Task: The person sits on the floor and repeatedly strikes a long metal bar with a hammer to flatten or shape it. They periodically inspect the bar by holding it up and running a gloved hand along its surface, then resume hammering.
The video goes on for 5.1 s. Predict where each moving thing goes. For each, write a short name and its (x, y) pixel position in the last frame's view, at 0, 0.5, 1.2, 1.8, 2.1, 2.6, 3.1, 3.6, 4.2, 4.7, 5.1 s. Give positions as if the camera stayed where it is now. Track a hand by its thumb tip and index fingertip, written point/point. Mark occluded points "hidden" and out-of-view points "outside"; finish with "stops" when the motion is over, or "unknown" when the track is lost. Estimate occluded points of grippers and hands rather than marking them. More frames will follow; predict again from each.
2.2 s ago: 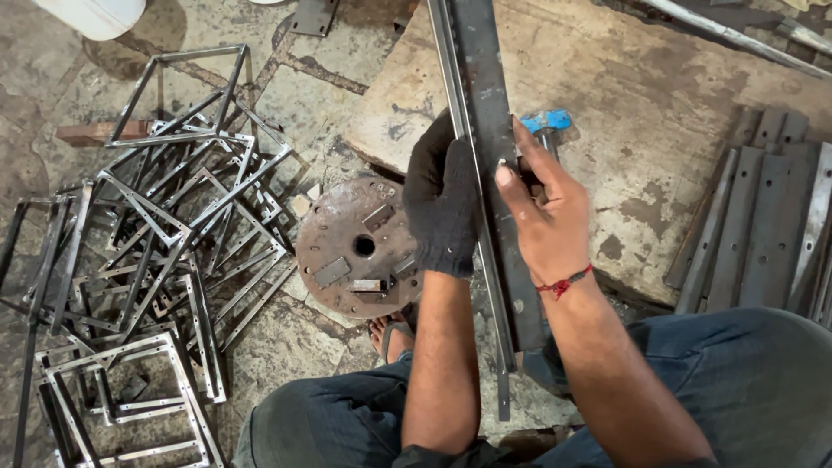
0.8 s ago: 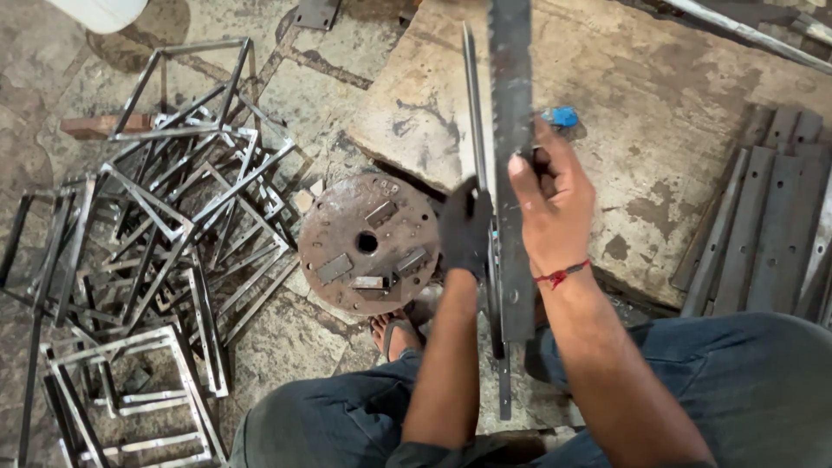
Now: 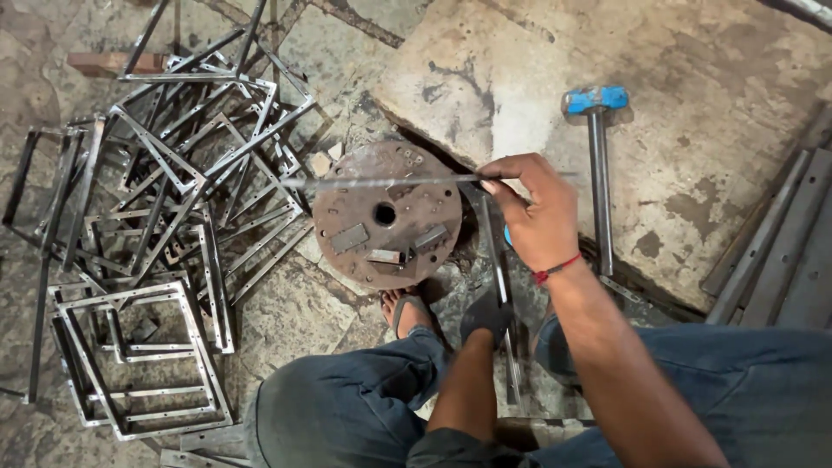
wide flat steel bar with holes: (449, 179) (513, 198) (486, 215) (416, 229) (420, 219) (408, 232) (432, 247) (408, 225) (414, 230) (432, 254) (429, 242)
narrow steel straightedge bar: (502, 286) (494, 317) stops
blue-headed hammer: (599, 162) (599, 162) (599, 162) (573, 159) (481, 172) (400, 231) (415, 218) (406, 217) (413, 209) (399, 217) (400, 226)
left hand: (509, 304)/(499, 299) (438, 233)/(475, 243) (485, 277)/(476, 275) (458, 288)/(453, 280) (452, 263)/(452, 267) (434, 263)/(439, 273) (467, 298)/(466, 303) (438, 257)/(441, 268) (444, 267)/(450, 281) (471, 299)/(472, 305) (454, 274)/(461, 285)
right hand: (491, 180)/(491, 166) (535, 190)/(527, 183) (529, 202)/(545, 183) (574, 183)/(593, 173) (490, 198)/(503, 204) (426, 254)/(447, 254) (437, 243)/(459, 250) (431, 242)/(453, 245) (432, 233)/(451, 226) (419, 241)/(440, 241) (424, 244)/(444, 244)

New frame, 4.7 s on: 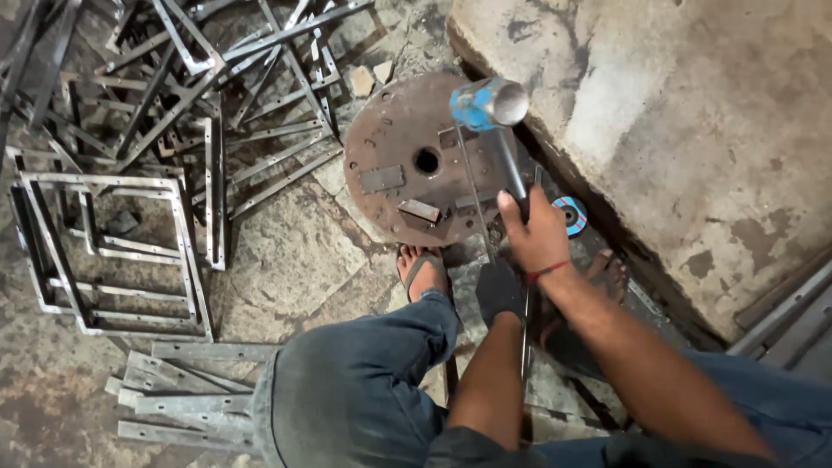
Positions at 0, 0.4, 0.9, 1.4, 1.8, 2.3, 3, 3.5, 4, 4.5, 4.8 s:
wide flat steel bar with holes: (477, 205) (479, 192) (480, 206) (473, 176) (471, 156) (478, 203) (485, 158) (485, 178) (494, 196) (480, 169) (483, 169)
blue-headed hammer: (512, 172) (501, 182) (507, 158) (505, 169) (520, 163) (503, 180) (526, 166) (525, 165) (524, 152) (516, 170) (513, 164)
left hand: (507, 266)/(503, 270) (498, 236)/(500, 248) (505, 267)/(503, 275) (506, 232)/(503, 239) (497, 212)/(496, 226) (509, 268)/(507, 275) (510, 220)/(514, 233) (512, 248)/(511, 260) (522, 266)/(516, 268) (502, 219)/(517, 224) (517, 230)/(516, 240)
right hand: (501, 199)/(518, 203) (499, 201)/(516, 206) (499, 180)/(514, 188) (500, 195)/(515, 203) (513, 193)/(522, 199) (503, 207)/(518, 205) (513, 190)/(534, 196) (511, 191)/(530, 192) (510, 172)/(526, 173) (508, 191)/(526, 194) (508, 190)/(524, 201)

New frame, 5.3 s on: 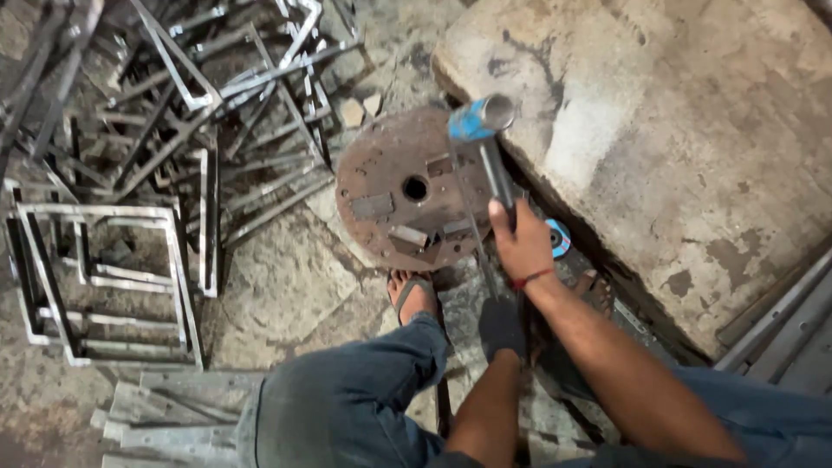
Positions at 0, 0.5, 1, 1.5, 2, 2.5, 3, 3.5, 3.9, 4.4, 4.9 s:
wide flat steel bar with holes: (474, 227) (475, 196) (492, 226) (475, 214) (457, 196) (473, 234) (477, 219) (487, 210) (582, 187) (609, 172) (641, 170)
narrow steel straightedge bar: (525, 315) (525, 315) (525, 315) (525, 315) (525, 315) (525, 315) (525, 315) (525, 315) (525, 315) (518, 311) (524, 257)
blue-headed hammer: (499, 182) (491, 181) (500, 182) (497, 167) (482, 191) (504, 205) (537, 213) (697, 218) (784, 247) stops
left hand: (513, 293)/(507, 304) (502, 260)/(497, 270) (510, 282)/(502, 294) (499, 284)/(497, 288) (494, 249)/(501, 256) (516, 306)/(510, 308) (512, 289)/(506, 298) (518, 265)/(519, 279) (568, 283)/(549, 275) (538, 327)/(522, 318) (538, 275)/(527, 263)
right hand: (491, 206)/(504, 215) (486, 210)/(500, 215) (502, 206)/(504, 225) (501, 204)/(511, 218) (488, 216)/(502, 224) (493, 219)/(507, 223) (515, 217)/(530, 228) (607, 203)/(632, 190) (574, 187)/(570, 184) (614, 169)/(603, 163) (644, 174)/(632, 164)

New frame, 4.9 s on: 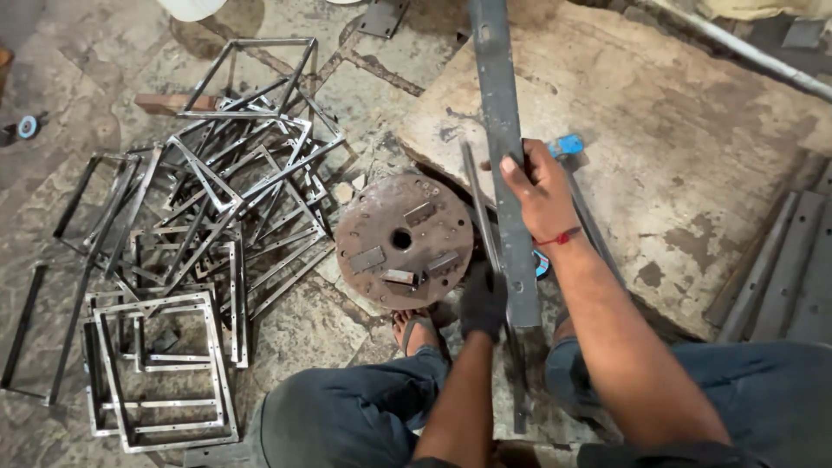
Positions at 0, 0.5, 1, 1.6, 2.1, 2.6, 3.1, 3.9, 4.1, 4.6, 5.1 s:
wide flat steel bar with holes: (507, 159) (534, 161) (527, 158) (530, 164) (529, 159) (568, 159) (514, 171) (517, 172) stops
narrow steel straightedge bar: (494, 266) (484, 179) (495, 174) (496, 182) (494, 172) (474, 171) (483, 178) (484, 179) (486, 183) stops
left hand: (500, 273)/(491, 266) (480, 152)/(487, 165) (497, 159)/(503, 169) (496, 163)/(498, 178) (496, 162)/(500, 175) (478, 160)/(485, 173) (480, 160)/(486, 175) (486, 166)/(490, 180) stops
right hand: (505, 160)/(504, 157) (537, 160)/(537, 163) (530, 161)/(529, 164) (531, 161)/(533, 169) (531, 160)/(529, 167) (592, 131)/(559, 123) (511, 173)/(525, 148) (514, 169)/(528, 130) (514, 170)/(532, 129) stops

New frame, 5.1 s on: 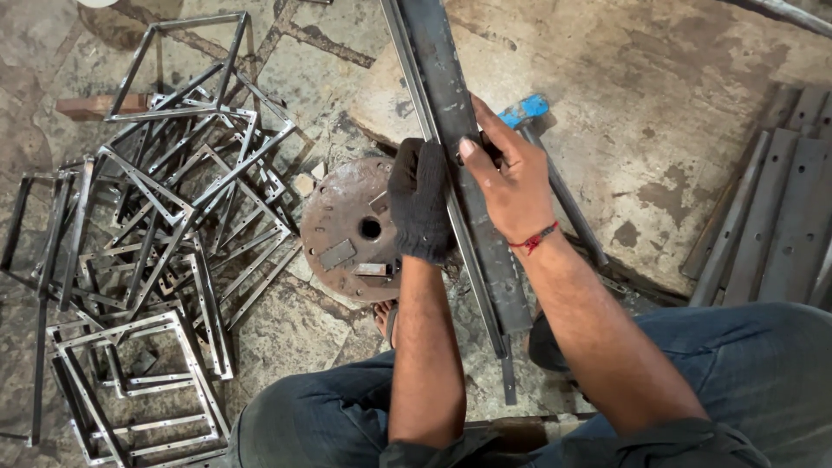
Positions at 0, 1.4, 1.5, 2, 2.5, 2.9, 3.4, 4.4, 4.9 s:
narrow steel straightedge bar: (441, 162) (439, 163) (439, 163) (439, 163) (438, 164) (438, 164) (439, 167) (477, 279) (484, 304)
left hand: (434, 148)/(440, 160) (431, 147)/(440, 163) (432, 146)/(439, 163) (435, 146)/(444, 160) (434, 147)/(443, 161) (433, 147)/(442, 163) (433, 149)/(442, 161) (482, 284)/(473, 292) (485, 279)/(477, 279)
right hand: (462, 142)/(472, 100) (464, 147)/(469, 104) (464, 148)/(468, 103) (467, 149)/(472, 104) (465, 149)/(470, 106) (465, 149)/(471, 108) (465, 151)/(469, 107) (474, 151)/(480, 120) (460, 163)/(464, 134)

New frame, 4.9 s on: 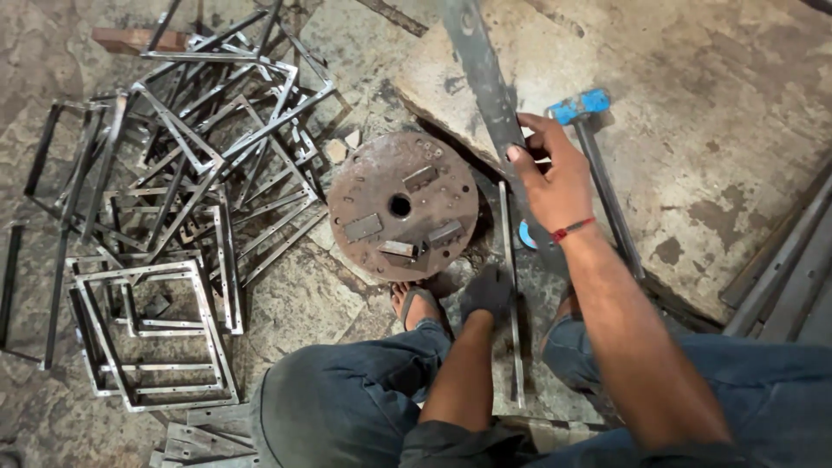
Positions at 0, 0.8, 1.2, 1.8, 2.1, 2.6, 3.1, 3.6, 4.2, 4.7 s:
wide flat steel bar with holes: (507, 140) (453, 211) (431, 216) (435, 215) (435, 210) (443, 227) (440, 213) (436, 205) (456, 239) (440, 214)
blue-headed hammer: (598, 169) (598, 169) (580, 164) (478, 185) (454, 221) (447, 213) (453, 206) (445, 201) (444, 213) (448, 210)
left hand: (506, 272)/(497, 271) (464, 266)/(452, 271) (463, 286)/(455, 271) (462, 260)/(463, 270) (459, 250)/(462, 262) (470, 268)/(474, 284) (470, 260)/(470, 268) (467, 247)/(468, 258) (484, 271)/(492, 270) (468, 253)/(472, 265)
right hand: (514, 150)/(523, 118) (500, 193)/(512, 171) (573, 191)/(595, 171) (472, 212)/(482, 217) (456, 231)/(473, 231) (450, 228)/(462, 223) (454, 222)/(469, 223) (443, 218)/(462, 215) (450, 229)/(467, 231) (452, 225)/(470, 229)

